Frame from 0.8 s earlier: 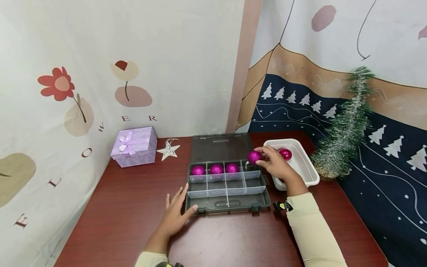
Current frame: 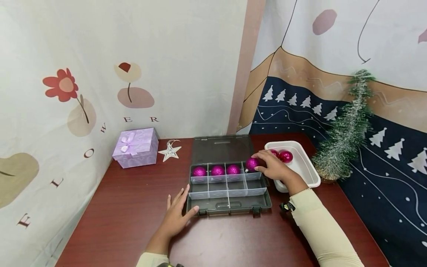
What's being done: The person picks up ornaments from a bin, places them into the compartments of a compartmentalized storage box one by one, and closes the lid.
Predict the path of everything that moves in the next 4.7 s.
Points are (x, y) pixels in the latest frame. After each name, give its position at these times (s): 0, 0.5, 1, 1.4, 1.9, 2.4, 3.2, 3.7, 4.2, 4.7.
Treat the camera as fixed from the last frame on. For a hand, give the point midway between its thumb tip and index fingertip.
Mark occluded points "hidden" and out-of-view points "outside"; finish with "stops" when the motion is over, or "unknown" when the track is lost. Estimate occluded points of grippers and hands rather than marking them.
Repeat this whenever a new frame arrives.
shiny pink ball ornament: (279, 167) (279, 167) (279, 167) (279, 167) (279, 167) (279, 167) (279, 165) (279, 164) (281, 161) (285, 158)
right hand: (248, 164) (247, 165) (245, 166) (249, 164) (269, 157) (276, 157) (272, 167) (274, 166) (277, 161) (282, 158)

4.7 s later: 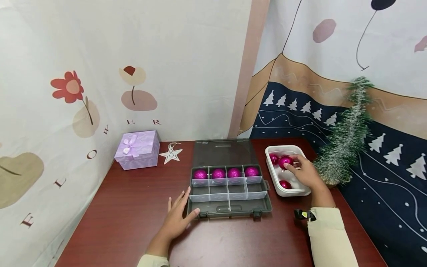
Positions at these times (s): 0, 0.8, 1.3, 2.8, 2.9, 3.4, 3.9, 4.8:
shiny pink ball ornament: (286, 162) (283, 156) (272, 157) (226, 171) (224, 172) (211, 177) (204, 181) (200, 188)
right hand: (282, 162) (279, 154) (268, 158) (219, 171) (218, 172) (204, 177) (196, 180) (193, 187)

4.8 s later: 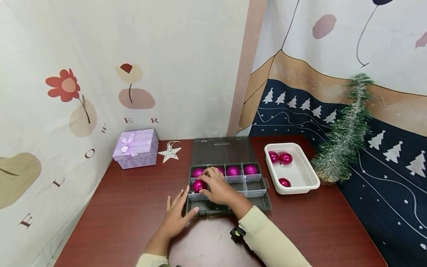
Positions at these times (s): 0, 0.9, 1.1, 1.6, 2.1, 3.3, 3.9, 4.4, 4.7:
right hand: (192, 185) (205, 179) (214, 174) (238, 165) (262, 160) (281, 156) (278, 156) stops

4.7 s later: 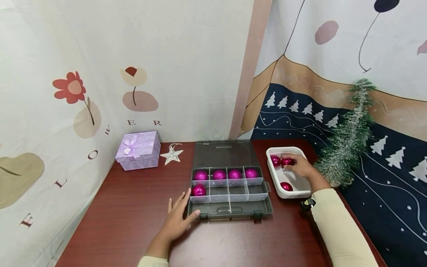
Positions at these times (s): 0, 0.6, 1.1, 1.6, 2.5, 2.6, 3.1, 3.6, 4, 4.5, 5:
shiny pink ball ornament: (288, 162) (288, 165) (288, 162) (288, 161) (266, 161) (263, 160) (246, 165) (232, 171) (226, 173) (219, 183) (220, 187)
right hand: (279, 162) (281, 166) (280, 163) (280, 161) (260, 159) (256, 159) (240, 164) (225, 170) (218, 173) (211, 183) (211, 187)

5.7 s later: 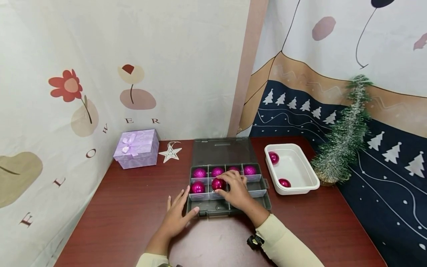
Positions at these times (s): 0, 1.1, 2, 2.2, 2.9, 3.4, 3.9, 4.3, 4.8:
right hand: (209, 185) (212, 185) (242, 170) (250, 165) (270, 154) (271, 156) stops

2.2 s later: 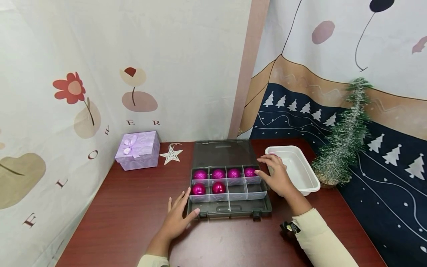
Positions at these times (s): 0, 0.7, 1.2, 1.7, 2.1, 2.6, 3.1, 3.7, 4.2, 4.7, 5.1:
shiny pink ball ornament: (274, 159) (274, 159) (274, 159) (274, 159) (275, 159) (276, 161) (282, 158) (284, 161) (272, 163) (258, 170) (253, 173)
right hand: (251, 166) (271, 156) (271, 158) (270, 158) (270, 159) (272, 160) (278, 157) (280, 160) (268, 164) (254, 171) (249, 174)

